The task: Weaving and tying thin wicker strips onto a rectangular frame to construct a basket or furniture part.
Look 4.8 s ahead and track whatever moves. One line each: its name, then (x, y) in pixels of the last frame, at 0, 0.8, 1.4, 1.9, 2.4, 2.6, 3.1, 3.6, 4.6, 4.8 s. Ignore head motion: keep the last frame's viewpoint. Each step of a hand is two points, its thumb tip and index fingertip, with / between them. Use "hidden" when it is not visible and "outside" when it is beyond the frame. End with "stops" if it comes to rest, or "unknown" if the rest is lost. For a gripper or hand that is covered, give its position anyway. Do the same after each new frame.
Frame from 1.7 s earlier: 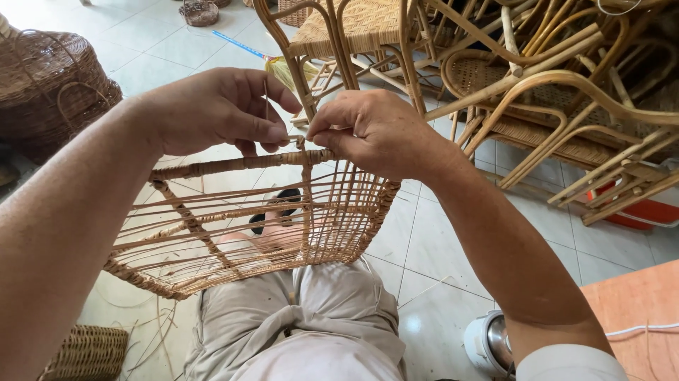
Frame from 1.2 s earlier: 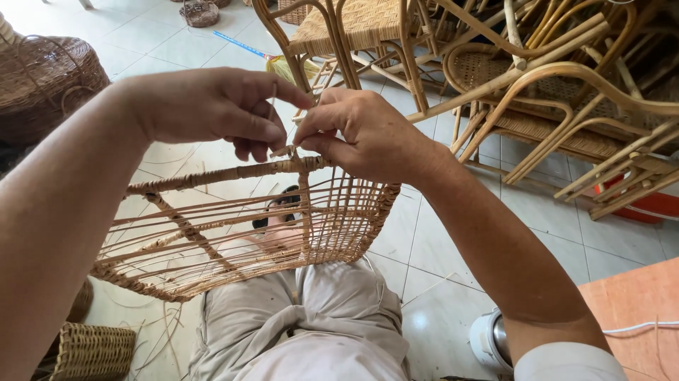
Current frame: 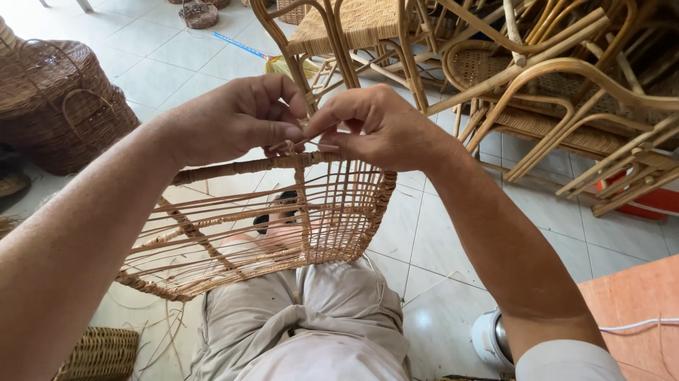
thin wicker strip: (297, 144) (292, 153) (295, 146) (288, 146) (303, 151) (293, 156) (304, 159) (301, 154) (299, 147) (296, 154)
left hand: (293, 139)/(299, 125) (292, 148)/(309, 147) (294, 140)/(293, 152) (288, 131)/(286, 141) (302, 149)/(301, 155) (301, 145)/(303, 155) (306, 140)/(311, 151) (303, 139)/(304, 143) (283, 148)/(290, 118) (286, 148)/(289, 150)
right hand: (324, 149)/(311, 139) (304, 142)/(310, 144) (342, 140)/(320, 142) (311, 141)/(292, 139) (329, 136)/(313, 139) (315, 140)/(306, 141) (321, 159)/(317, 152) (312, 166)/(317, 155) (314, 148)/(310, 121) (312, 156)/(307, 127)

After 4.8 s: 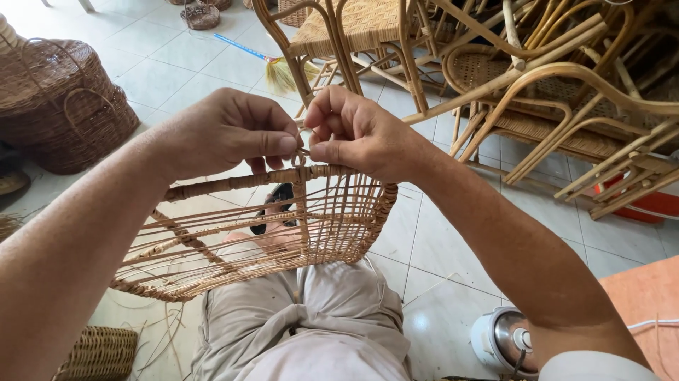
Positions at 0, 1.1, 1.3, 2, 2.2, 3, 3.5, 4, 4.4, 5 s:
rectangular woven wicker frame: (257, 229) (259, 232) (257, 231) (255, 239) (255, 237) (261, 239) stops
thin wicker strip: (300, 153) (305, 155) (304, 155) (307, 164) (326, 160) (315, 162) (315, 156) (310, 146) (308, 139) (301, 146)
left hand: (290, 148)/(293, 150) (298, 148)/(291, 167) (292, 151)/(290, 166) (297, 167)/(282, 192) (290, 167)/(274, 190) (313, 148)/(313, 155) (314, 144)/(320, 138) (310, 127)/(304, 130) (305, 118)/(301, 115) (290, 114)/(286, 116)
right hand: (316, 155)/(311, 126) (323, 159)/(300, 137) (321, 160)/(293, 140) (346, 157)/(317, 157) (357, 128)/(335, 129) (345, 121)/(348, 83) (339, 154)/(324, 139) (317, 159)/(309, 156) (311, 171)/(307, 162) (321, 189)/(303, 158)

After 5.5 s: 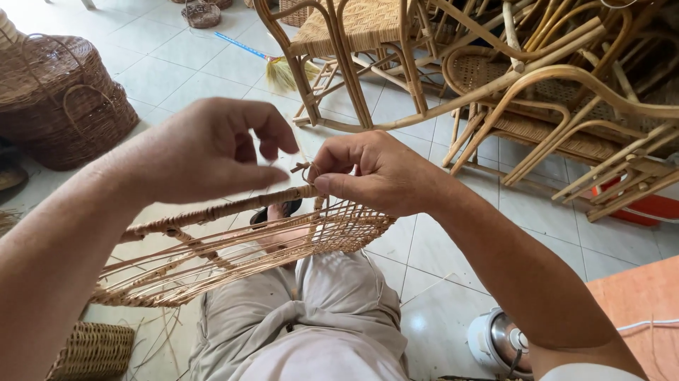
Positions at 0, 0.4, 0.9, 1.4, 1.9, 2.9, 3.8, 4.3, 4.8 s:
thin wicker strip: (303, 164) (309, 168) (306, 166) (308, 176) (304, 179) (317, 176) (325, 187) (330, 173) (320, 194)
left hand: (277, 184)/(285, 155) (298, 162)/(309, 154) (304, 185)/(299, 170) (305, 185)/(311, 180) (301, 173)/(294, 180) (315, 172)/(298, 170) (321, 199)/(314, 195) (320, 182)/(323, 176) (317, 194)/(309, 195)
right hand: (323, 187)/(317, 187) (323, 185)/(320, 187) (325, 184)/(321, 184) (325, 191)/(323, 186) (326, 190)/(326, 190) (326, 195)/(322, 182) (332, 207)/(332, 203) (338, 188)/(331, 170) (319, 215)/(323, 211)

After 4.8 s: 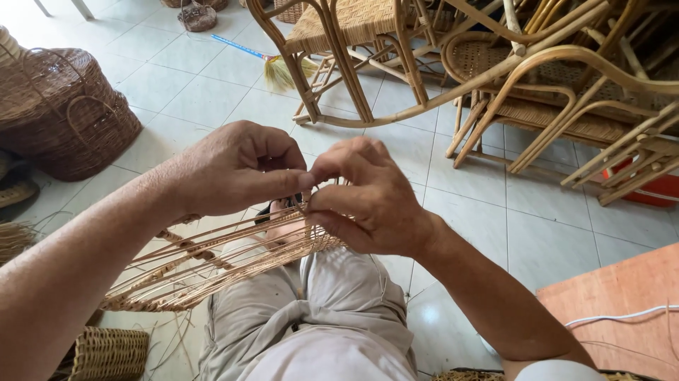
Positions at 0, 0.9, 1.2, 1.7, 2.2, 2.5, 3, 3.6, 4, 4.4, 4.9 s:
rectangular woven wicker frame: (246, 250) (259, 243) (256, 249) (256, 248) (257, 246) (249, 248) (250, 243) (248, 244) (244, 242) (242, 241) (236, 241)
thin wicker strip: (308, 193) (312, 166) (316, 160) (312, 165) (306, 167) (306, 180) (303, 173) (289, 166) (282, 165) (277, 162) (275, 163)
left hand: (305, 193)/(298, 194) (314, 174)/(303, 170) (311, 178)/(305, 166) (306, 170)/(297, 164) (302, 172)/(289, 160) (299, 175)/(286, 177) (293, 173)/(289, 177) (272, 179)/(273, 171) (262, 183)/(260, 178) (259, 179)/(262, 162) (258, 160)/(254, 156)
right hand: (306, 214)/(310, 209) (315, 166)/(328, 159) (320, 167)/(319, 157) (316, 169)/(315, 160) (312, 169)/(312, 164) (322, 189)/(315, 174) (316, 179)/(312, 171) (305, 171)/(299, 166) (295, 172)/(292, 165) (292, 171)/(284, 163) (284, 169)/(284, 167)

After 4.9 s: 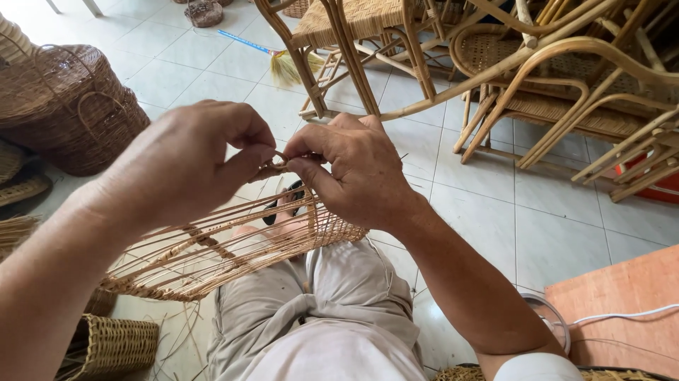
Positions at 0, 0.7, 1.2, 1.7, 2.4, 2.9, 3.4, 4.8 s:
left hand: (261, 155)/(257, 151) (275, 151)/(270, 144) (281, 151)/(270, 149) (269, 168)/(262, 166) (270, 137)/(271, 146) (254, 142)/(254, 146) (276, 151)/(269, 151) (269, 146)/(270, 139)
right hand: (287, 164)/(287, 162) (285, 168)/(279, 159) (283, 168)/(281, 153) (287, 172)/(287, 164) (301, 158)/(299, 159) (279, 171)/(282, 159) (294, 171)/(294, 168) (290, 172)/(290, 176)

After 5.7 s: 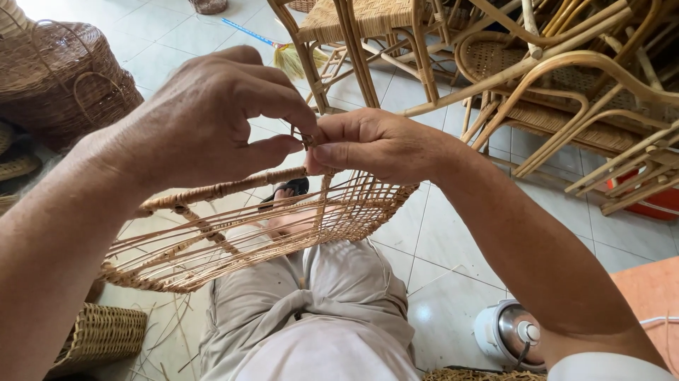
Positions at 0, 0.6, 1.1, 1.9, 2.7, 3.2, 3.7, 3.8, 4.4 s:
thin wicker strip: (303, 138) (313, 140) (307, 144) (304, 135) (308, 144) (311, 156) (310, 159) (309, 160) (305, 144)
left hand: (291, 145)/(303, 140) (302, 149)/(300, 150) (295, 167)/(300, 146) (291, 145)/(297, 134) (291, 150)/(301, 144) (293, 171)/(316, 140) (300, 182)/(315, 149) (302, 188)/(318, 146) (288, 144)/(305, 126)
right hand: (321, 158)/(307, 163) (325, 157)/(319, 170) (324, 156)/(318, 174) (317, 156)/(311, 173) (328, 159)/(312, 174) (331, 167)/(311, 179) (337, 174)/(326, 187) (333, 175)/(328, 188) (325, 143)/(313, 170)

